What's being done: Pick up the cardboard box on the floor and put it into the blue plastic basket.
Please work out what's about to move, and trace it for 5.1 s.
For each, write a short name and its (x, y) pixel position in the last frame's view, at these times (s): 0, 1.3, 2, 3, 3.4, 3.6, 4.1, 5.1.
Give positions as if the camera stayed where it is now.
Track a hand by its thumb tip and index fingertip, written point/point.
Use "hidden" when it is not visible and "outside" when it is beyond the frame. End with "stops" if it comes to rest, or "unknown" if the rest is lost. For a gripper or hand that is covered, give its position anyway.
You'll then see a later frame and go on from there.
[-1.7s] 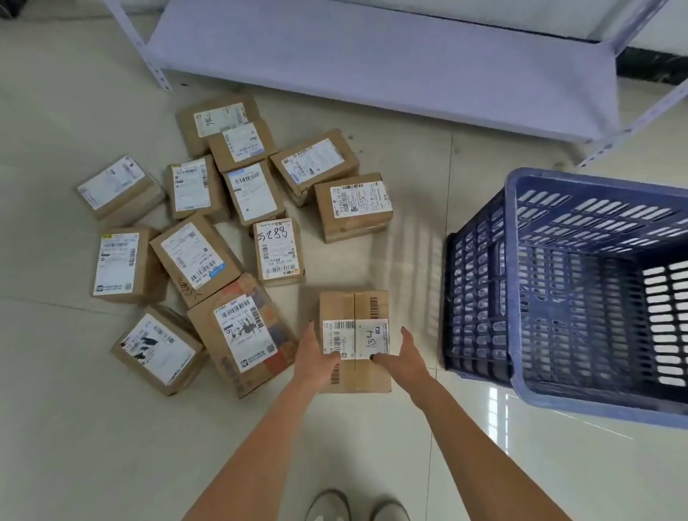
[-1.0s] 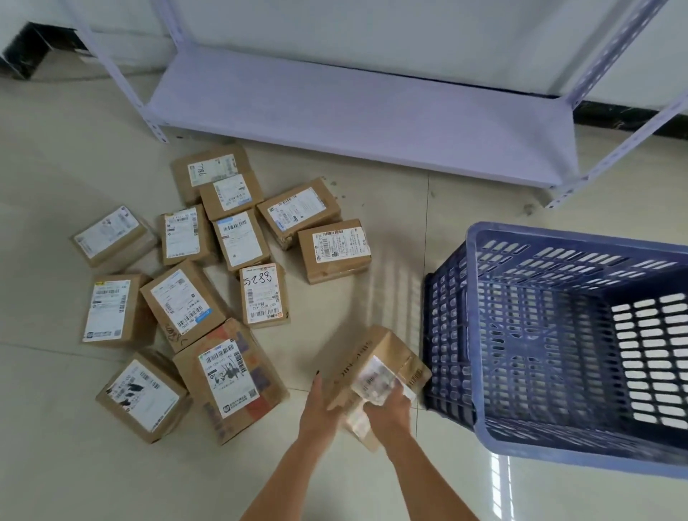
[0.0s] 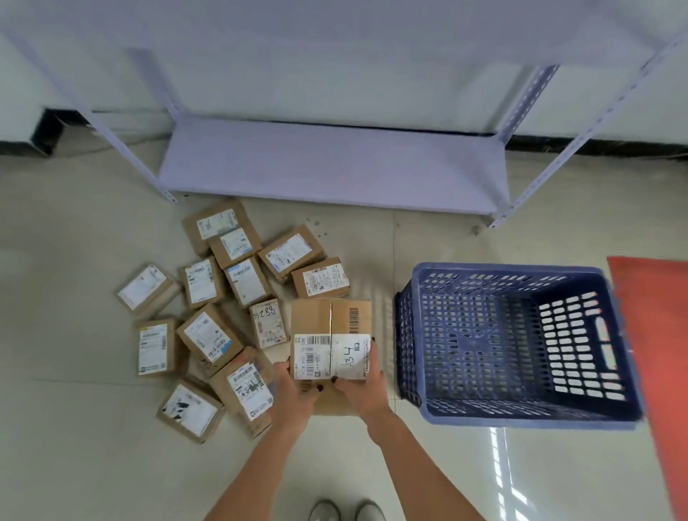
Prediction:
cardboard box marked 134: (331, 352) (530, 333) (436, 322) stops
left hand: (319, 388)/(296, 364) (518, 355)/(492, 331) (431, 338)/(411, 317) (459, 324)/(451, 303) (474, 387)/(438, 350) (481, 451)/(434, 394) (298, 499)/(271, 457) (215, 410)/(209, 405)
right hand: (336, 381)/(368, 339) (560, 365)/(556, 327) (444, 336)/(452, 317) (464, 333)/(468, 306) (494, 390)/(480, 326) (537, 458)/(509, 362) outside/(370, 403) (231, 408)/(249, 372)

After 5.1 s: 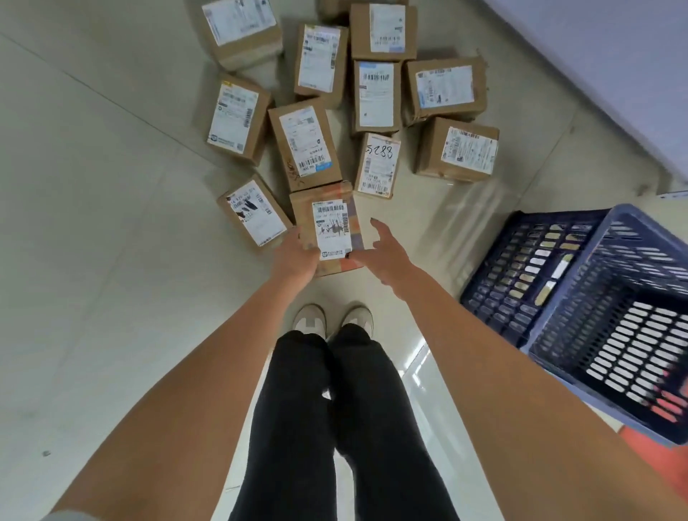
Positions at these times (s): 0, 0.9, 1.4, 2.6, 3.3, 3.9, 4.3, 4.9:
large cardboard box with orange tape: (328, 229) (336, 232) (601, 186) (570, 294) (571, 273) (584, 272) (593, 273) (593, 273)
left hand: (320, 241)/(306, 229) (334, 245)/(306, 219) (685, 214)/(660, 132) (578, 311)/(578, 268) (571, 276)/(568, 239) (576, 298)/(578, 260) (641, 293)/(620, 259) (538, 225)/(526, 196)
right hand: (347, 253)/(371, 220) (347, 260)/(373, 228) outside (604, 326)/(617, 306) (573, 291)/(600, 283) (573, 292)/(606, 281) (637, 314)/(667, 292) (612, 232)/(641, 184)

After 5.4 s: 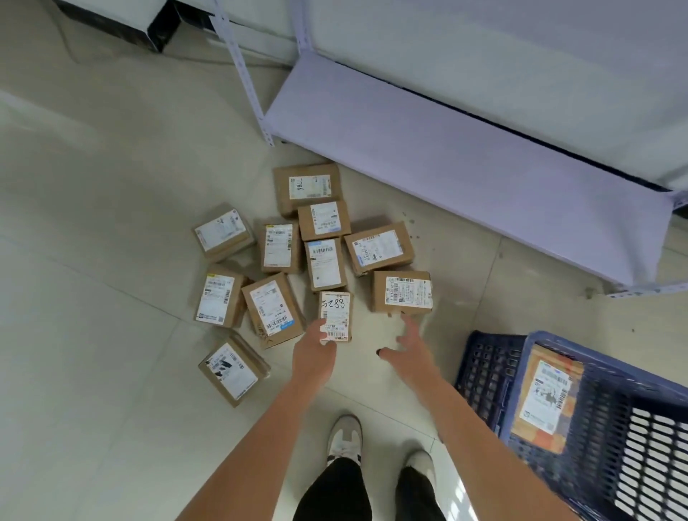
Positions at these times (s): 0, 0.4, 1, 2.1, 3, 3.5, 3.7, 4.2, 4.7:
cardboard box with blue-patched label: (273, 308) (273, 308) (279, 320) (650, 417) (600, 420) (580, 406) (586, 413) stops
left hand: (326, 338)/(325, 317) (276, 334)/(273, 320) (274, 334)/(260, 321) (640, 443)/(621, 385) (579, 438)/(567, 401) (584, 449)/(574, 405) (575, 441)/(571, 399) (642, 421)/(640, 384) (446, 313)/(447, 282)
right hand: (377, 349)/(399, 312) (300, 331)/(313, 302) (280, 343)/(302, 313) (643, 452)/(661, 423) (607, 439)/(609, 427) (584, 420)/(591, 411) (588, 425)/(599, 415) (647, 420)/(648, 393) (503, 327)/(509, 297)

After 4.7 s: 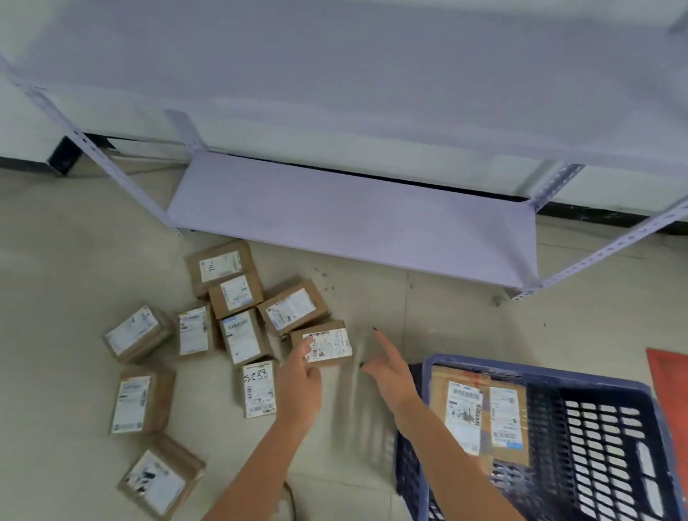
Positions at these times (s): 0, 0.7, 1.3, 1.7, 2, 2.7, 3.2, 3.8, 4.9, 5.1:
cardboard box with blue-cornered label: (292, 308) (292, 308) (286, 301) (289, 318) (329, 331) (589, 429) (536, 433) (514, 421) (524, 424) (524, 424)
left hand: (311, 366)/(310, 336) (268, 354)/(267, 329) (273, 321)/(261, 300) (270, 294)/(268, 263) (327, 306)/(309, 255) (588, 446)/(568, 401) (534, 465)/(516, 421) (513, 471)/(504, 422) (425, 498)/(405, 453) (352, 506)/(338, 466)
right hand: (363, 365)/(371, 335) (309, 328)/(311, 310) (307, 304)/(319, 295) (303, 335)/(321, 318) (349, 360)/(358, 342) (627, 482)/(616, 454) (569, 479)/(563, 452) (538, 465)/(537, 437) (502, 512)/(521, 428) (436, 504)/(458, 427)

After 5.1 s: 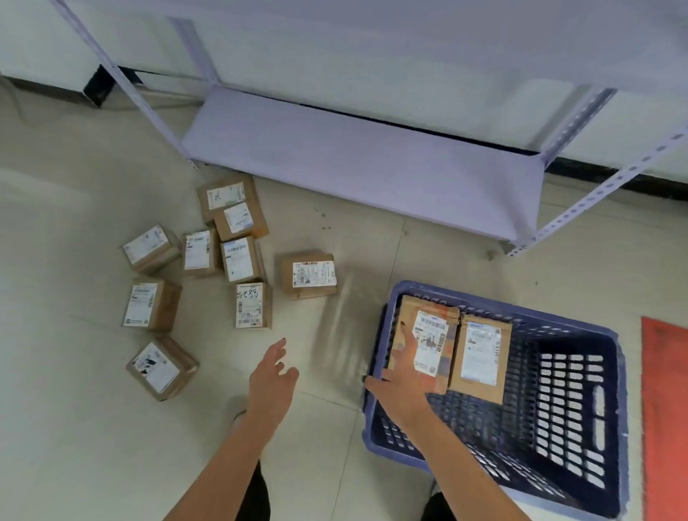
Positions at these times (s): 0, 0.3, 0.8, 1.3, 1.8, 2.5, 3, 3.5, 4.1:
cardboard box with densely printed label: (310, 274) (310, 274) (310, 274) (304, 277) (305, 299) (314, 271) (454, 342) (600, 401) (539, 375)
left hand: (292, 371)/(287, 343) (226, 346)/(228, 324) (255, 309)/(258, 294) (292, 290)/(287, 277) (296, 294)/(288, 287) (300, 273)/(292, 242) (444, 356)/(430, 307) (601, 415)/(563, 364) (536, 386)/(510, 360)
right hand: (364, 378)/(398, 324) (282, 349)/(312, 309) (297, 306)/(321, 287) (315, 281)/(338, 271) (306, 308)/(328, 309) (309, 284)/(331, 278) (459, 362)/(477, 342) (603, 422)/(621, 400) (543, 392)/(554, 376)

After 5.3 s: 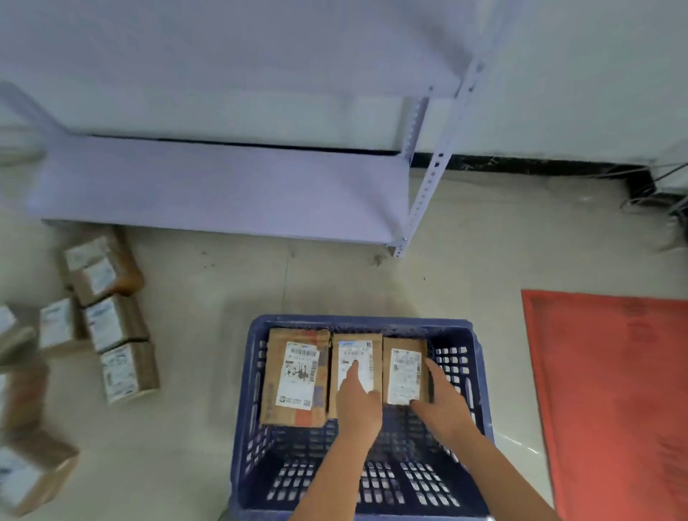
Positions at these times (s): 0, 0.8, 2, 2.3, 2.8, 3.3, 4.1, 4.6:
small cardboard box with yellow-cornered label: (62, 325) (62, 325) (62, 325) (62, 325) (61, 326) outside (371, 371) (426, 384)
left hand: (371, 389)/(355, 354) outside (42, 375)/(45, 362) (53, 350)/(34, 341) (54, 336)/(46, 329) outside (356, 388)/(340, 352) (413, 405)/(399, 370)
right hand: (408, 394)/(415, 357) outside (72, 373)/(91, 342) (88, 339)/(95, 316) (57, 339)/(80, 321) outside (392, 410)/(404, 363) (441, 414)/(454, 380)

